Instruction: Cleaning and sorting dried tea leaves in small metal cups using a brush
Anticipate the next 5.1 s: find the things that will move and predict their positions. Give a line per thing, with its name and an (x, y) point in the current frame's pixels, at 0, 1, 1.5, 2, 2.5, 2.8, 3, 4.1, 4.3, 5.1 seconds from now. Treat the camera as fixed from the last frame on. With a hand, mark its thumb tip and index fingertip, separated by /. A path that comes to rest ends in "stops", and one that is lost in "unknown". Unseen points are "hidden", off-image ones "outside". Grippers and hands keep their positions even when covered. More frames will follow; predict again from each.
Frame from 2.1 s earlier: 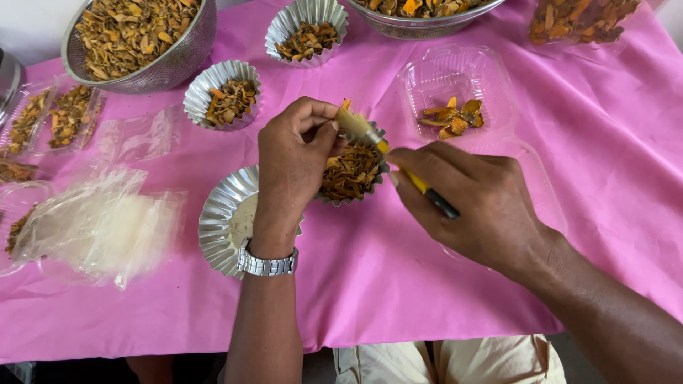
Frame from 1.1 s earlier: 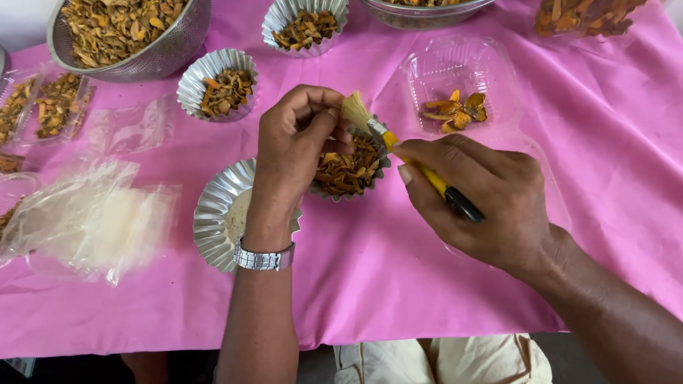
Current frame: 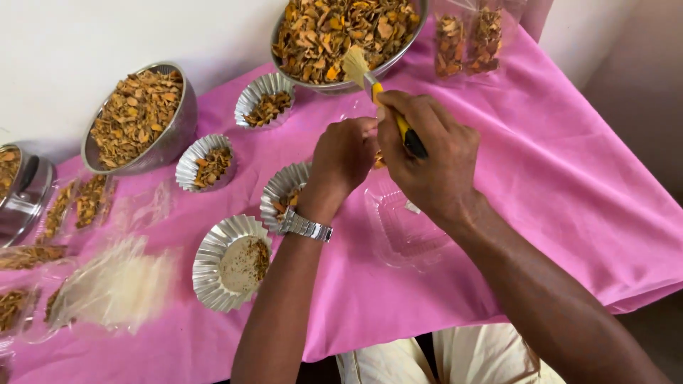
yellow-handled paintbrush: (383, 101) (323, 182) (305, 199) (304, 205) (316, 193) (320, 187) (325, 205) (346, 152) (370, 104) (350, 124)
small reddish-orange dried leaf piece: hidden hidden hidden hidden (277, 178) (284, 177) (283, 175) (277, 171) (322, 161) hidden
left hand: (367, 137)/(375, 147) (280, 200)/(287, 200) (282, 179)/(288, 175) (276, 185)/(283, 177) (275, 181)/(267, 179) (281, 183)/(281, 179) (280, 180)/(279, 175) (269, 167)/(267, 170) (314, 165)/(315, 164) (290, 204)/(294, 200)
right hand: (387, 111)/(384, 99) (325, 189)/(321, 177) (314, 208)/(303, 199) (312, 212)/(301, 206) (322, 199)/(314, 195) (324, 194)/(316, 188) (325, 205)/(319, 205) (356, 159)/(346, 153) (376, 110)/(368, 104) (357, 126)/(348, 121)

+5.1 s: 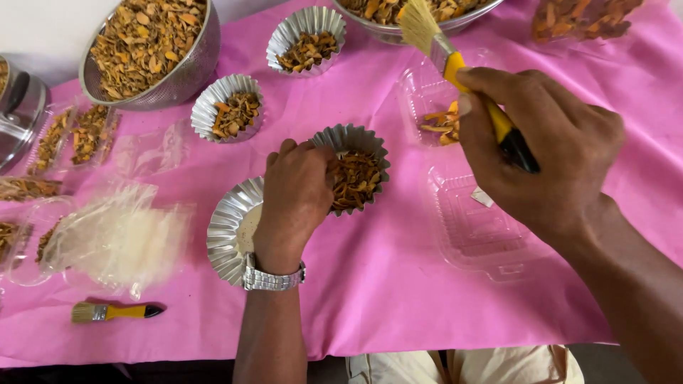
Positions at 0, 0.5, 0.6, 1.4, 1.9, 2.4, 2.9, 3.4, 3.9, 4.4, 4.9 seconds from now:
yellow-handled paintbrush: (464, 81) (419, 136) (402, 158) (385, 179) (387, 173) (404, 168) (400, 167) (509, 48) (481, 67) (433, 119) (395, 167)
left hand: (327, 173)/(331, 169) (323, 157)/(330, 155) (330, 149)/(340, 143) (324, 132)/(330, 124) (321, 136)/(330, 131) (326, 130)/(328, 130) (324, 127)/(327, 130) (418, 106)/(425, 109) (313, 160)/(329, 160) (342, 172)/(337, 174) (329, 166)/(336, 173)
right hand: (473, 86)/(463, 76) (428, 146)/(419, 137) (406, 172)/(395, 153) (387, 191)/(377, 180) (396, 182)/(385, 174) (405, 171)/(398, 165) (407, 174)/(399, 168) (513, 58)/(507, 48) (487, 78)/(481, 70) (447, 122)/(436, 114) (390, 186)/(388, 163)

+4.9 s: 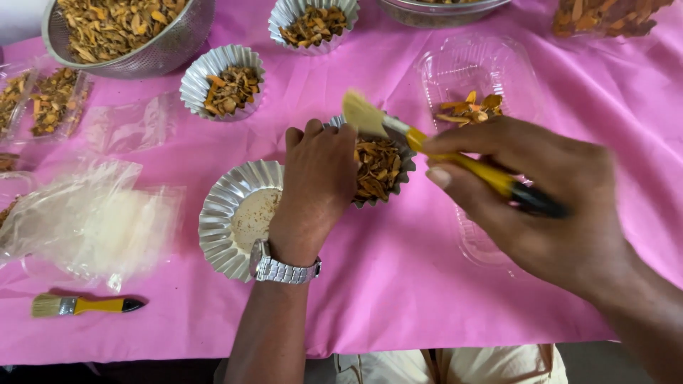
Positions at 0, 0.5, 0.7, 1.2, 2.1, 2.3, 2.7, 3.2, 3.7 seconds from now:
yellow-handled paintbrush: (442, 154) (427, 148) (418, 154) (413, 164) (425, 166) (425, 152) (440, 136) (445, 133) (438, 138)
broad orange dried leaf piece: hidden hidden (354, 126) (366, 108) (364, 105) (357, 110) (401, 137) (404, 127) (399, 132)
left hand: (337, 152)/(345, 160) (327, 145)/(337, 142) (335, 124)/(335, 131) (346, 112)/(350, 115) (334, 110)/(345, 108) (339, 103)/(344, 101) (394, 120)/(400, 117) (383, 141)/(395, 129) (386, 143)/(399, 133)
right hand: (435, 175)/(433, 149) (415, 151)/(415, 135) (413, 159)/(408, 139) (411, 172)/(402, 150) (419, 168)/(413, 152) (419, 156)/(413, 140) (423, 147)/(424, 126) (430, 136)/(429, 125) (425, 141)/(421, 131)

